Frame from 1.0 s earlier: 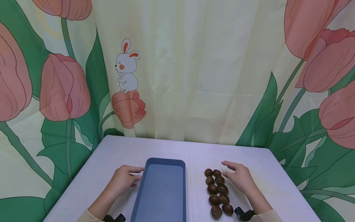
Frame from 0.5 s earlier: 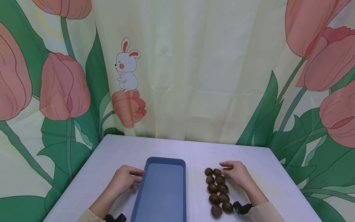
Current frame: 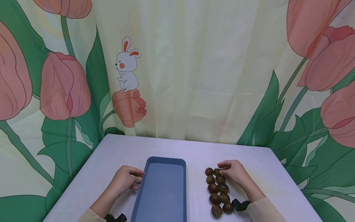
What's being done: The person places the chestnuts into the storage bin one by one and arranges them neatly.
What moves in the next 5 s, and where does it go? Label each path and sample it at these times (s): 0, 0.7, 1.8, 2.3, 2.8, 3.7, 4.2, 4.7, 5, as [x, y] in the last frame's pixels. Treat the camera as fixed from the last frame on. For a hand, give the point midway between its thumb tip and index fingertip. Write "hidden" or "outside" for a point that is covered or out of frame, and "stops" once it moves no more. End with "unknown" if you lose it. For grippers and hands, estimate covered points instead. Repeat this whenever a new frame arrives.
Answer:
brown chestnut: [217, 171] [216, 172] [213, 165] [202, 161] [188, 160] [168, 161] [159, 164] [155, 170] [152, 172]
right hand: [222, 171] [220, 171] [216, 166] [205, 161] [190, 160] [169, 161] [161, 164] [157, 170] [154, 172]

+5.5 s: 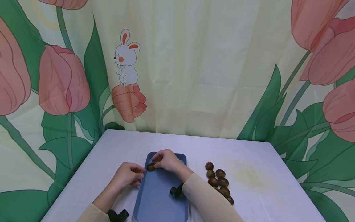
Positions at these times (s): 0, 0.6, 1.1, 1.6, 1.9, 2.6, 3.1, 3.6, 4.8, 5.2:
right hand: [154, 164] [160, 160] [170, 158] [182, 157] [191, 155] [208, 154] [213, 158] [211, 163] stops

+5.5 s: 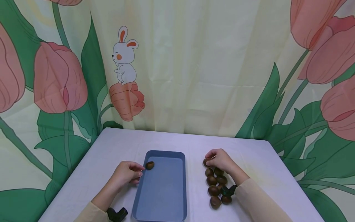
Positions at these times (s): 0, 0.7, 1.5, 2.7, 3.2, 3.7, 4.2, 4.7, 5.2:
brown chestnut: [207, 162] [205, 159] [191, 156] [160, 159] [152, 168] [152, 172] [150, 172] stops
right hand: [208, 162] [206, 159] [192, 156] [160, 158] [153, 169] stops

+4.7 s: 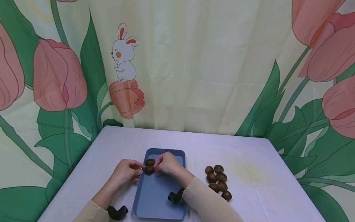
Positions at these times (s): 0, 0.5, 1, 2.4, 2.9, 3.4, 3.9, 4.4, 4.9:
brown chestnut: [219, 169] [219, 169] [219, 169] [219, 169] [219, 169] [219, 169] [219, 169] [218, 165] [211, 162]
right hand: [155, 171] [155, 169] [163, 164] [209, 157] [221, 159] [221, 165] [220, 168] [219, 165] [213, 163]

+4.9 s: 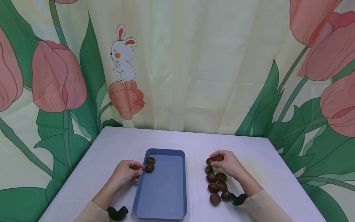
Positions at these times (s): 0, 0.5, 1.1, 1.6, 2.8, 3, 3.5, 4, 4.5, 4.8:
brown chestnut: [210, 162] [198, 160] [181, 162] [167, 163] [152, 176] [151, 176] [149, 176] stops
right hand: [212, 162] [200, 160] [182, 161] [168, 163] [153, 176] [153, 176] [154, 175] [154, 172] [160, 167] [166, 165]

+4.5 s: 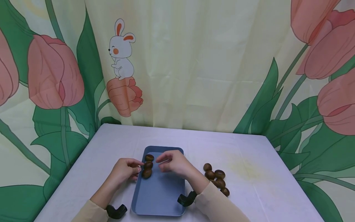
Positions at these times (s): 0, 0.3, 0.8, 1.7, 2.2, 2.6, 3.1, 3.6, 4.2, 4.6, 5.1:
brown chestnut: [207, 167] [207, 167] [207, 167] [207, 167] [207, 167] [207, 167] [207, 166] [209, 166] [210, 165] [209, 162] [200, 162]
right hand: [159, 165] [165, 163] [183, 160] [210, 158] [212, 163] [210, 166] [209, 167] [211, 167] [212, 164] [211, 162] [201, 161]

